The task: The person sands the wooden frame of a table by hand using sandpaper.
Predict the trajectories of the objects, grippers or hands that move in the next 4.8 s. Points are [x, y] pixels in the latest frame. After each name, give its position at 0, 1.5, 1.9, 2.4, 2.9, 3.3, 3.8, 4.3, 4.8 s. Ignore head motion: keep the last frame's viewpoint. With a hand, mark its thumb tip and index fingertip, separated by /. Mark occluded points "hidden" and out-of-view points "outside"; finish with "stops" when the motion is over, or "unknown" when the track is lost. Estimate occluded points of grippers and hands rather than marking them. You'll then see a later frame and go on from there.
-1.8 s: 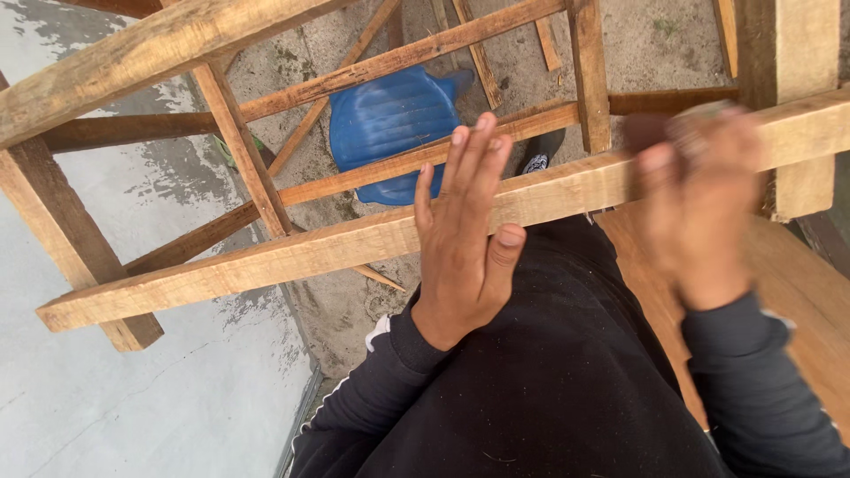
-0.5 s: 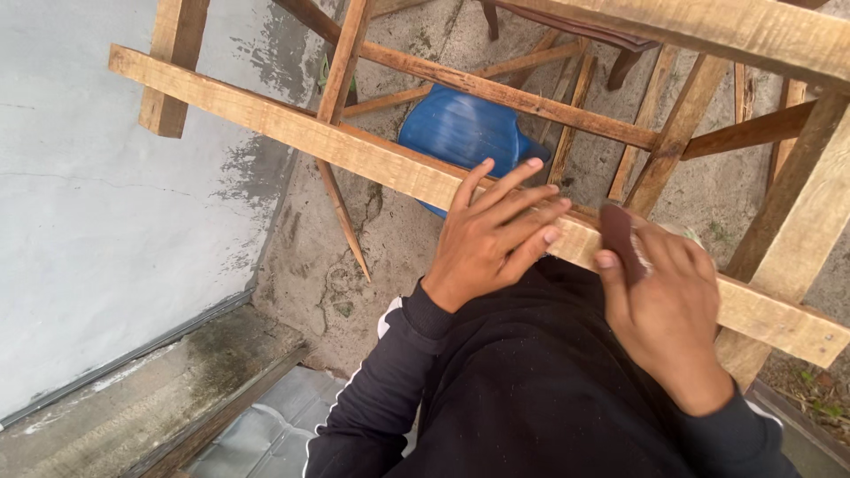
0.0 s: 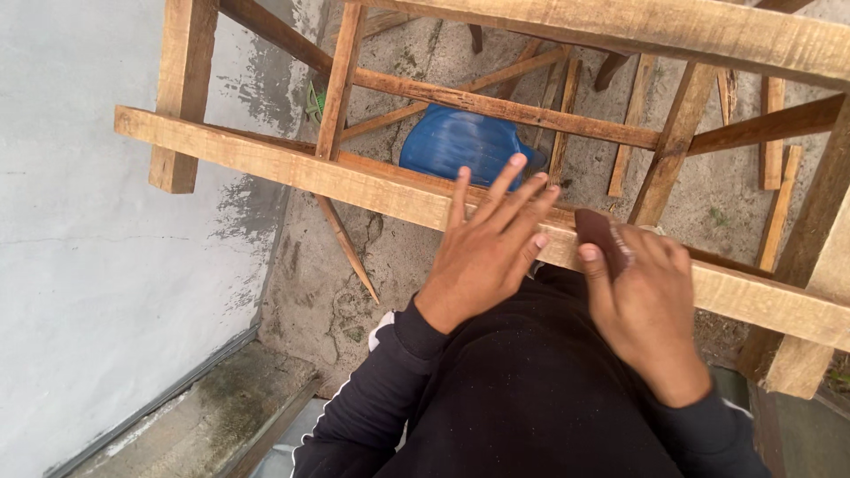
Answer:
brown sandpaper sheet: [602, 239] [527, 202] [623, 239] [704, 267] [730, 273] [721, 264] [656, 250] [664, 254] [594, 225]
left hand: [546, 237]/[554, 193] [480, 182]/[480, 169] [563, 240]/[563, 197] [583, 224]/[566, 200] [603, 223]/[594, 197] [598, 232]/[594, 202] [583, 236]/[578, 208] [542, 215]/[542, 199] [527, 197]/[519, 192]
right hand: [588, 254]/[604, 237] [503, 209]/[524, 207] [611, 252]/[618, 251] [679, 281]/[685, 267] [710, 275]/[717, 257] [703, 261]/[698, 260] [647, 253]/[651, 252] [637, 262]/[661, 231] [577, 222]/[596, 221]

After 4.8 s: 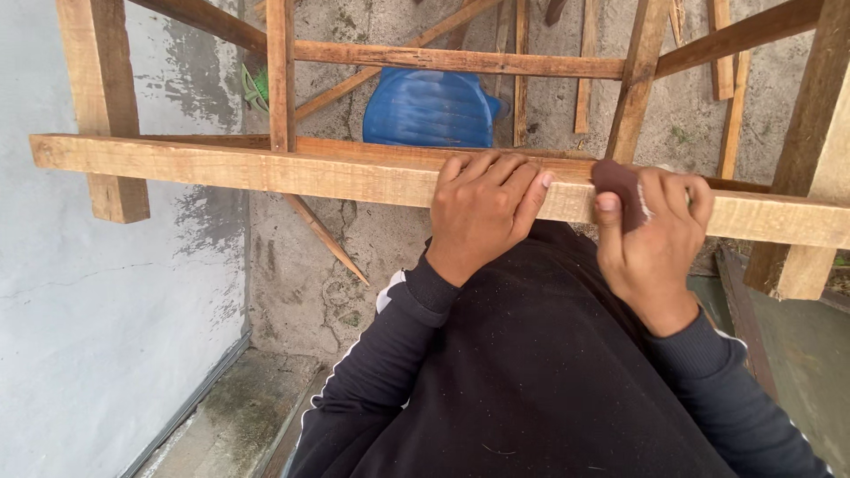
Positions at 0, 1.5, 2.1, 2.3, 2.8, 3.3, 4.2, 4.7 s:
brown sandpaper sheet: [620, 189] [652, 186] [704, 223] [813, 239] [758, 247] [768, 245] [691, 247] [676, 246]
left hand: [548, 175]/[535, 169] [484, 161]/[480, 149] [675, 219]/[659, 184] [679, 199]/[652, 185] [669, 190]/[647, 183] [677, 189]/[655, 179] [604, 158]/[598, 151] [568, 159]/[568, 147]
right hand: [603, 190]/[619, 183] [628, 177]/[624, 190] [691, 240]/[691, 215] [808, 261]/[779, 231] [740, 287]/[724, 243] [792, 234]/[735, 169] [667, 249]/[739, 232] [655, 244]/[718, 230]

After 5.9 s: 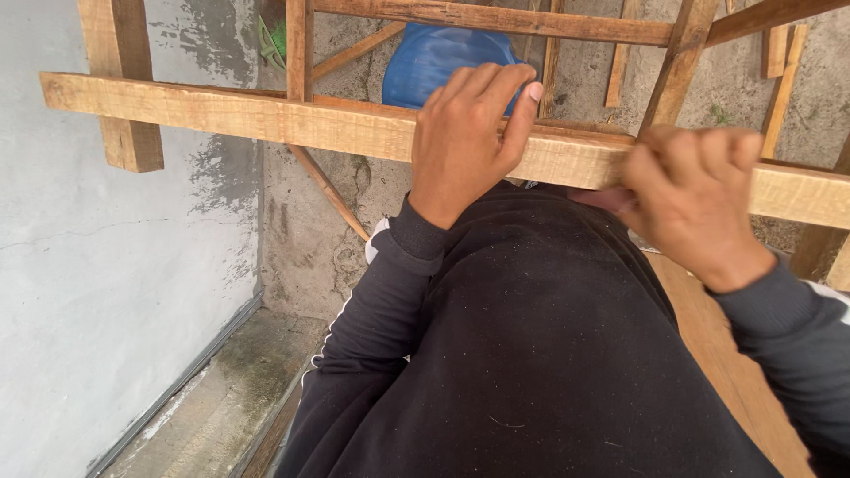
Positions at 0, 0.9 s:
brown sandpaper sheet: [611, 199] [540, 190]
left hand: [536, 93]/[530, 82] [475, 81]/[481, 80]
right hand: [593, 197]/[643, 175] [533, 185]/[560, 160]

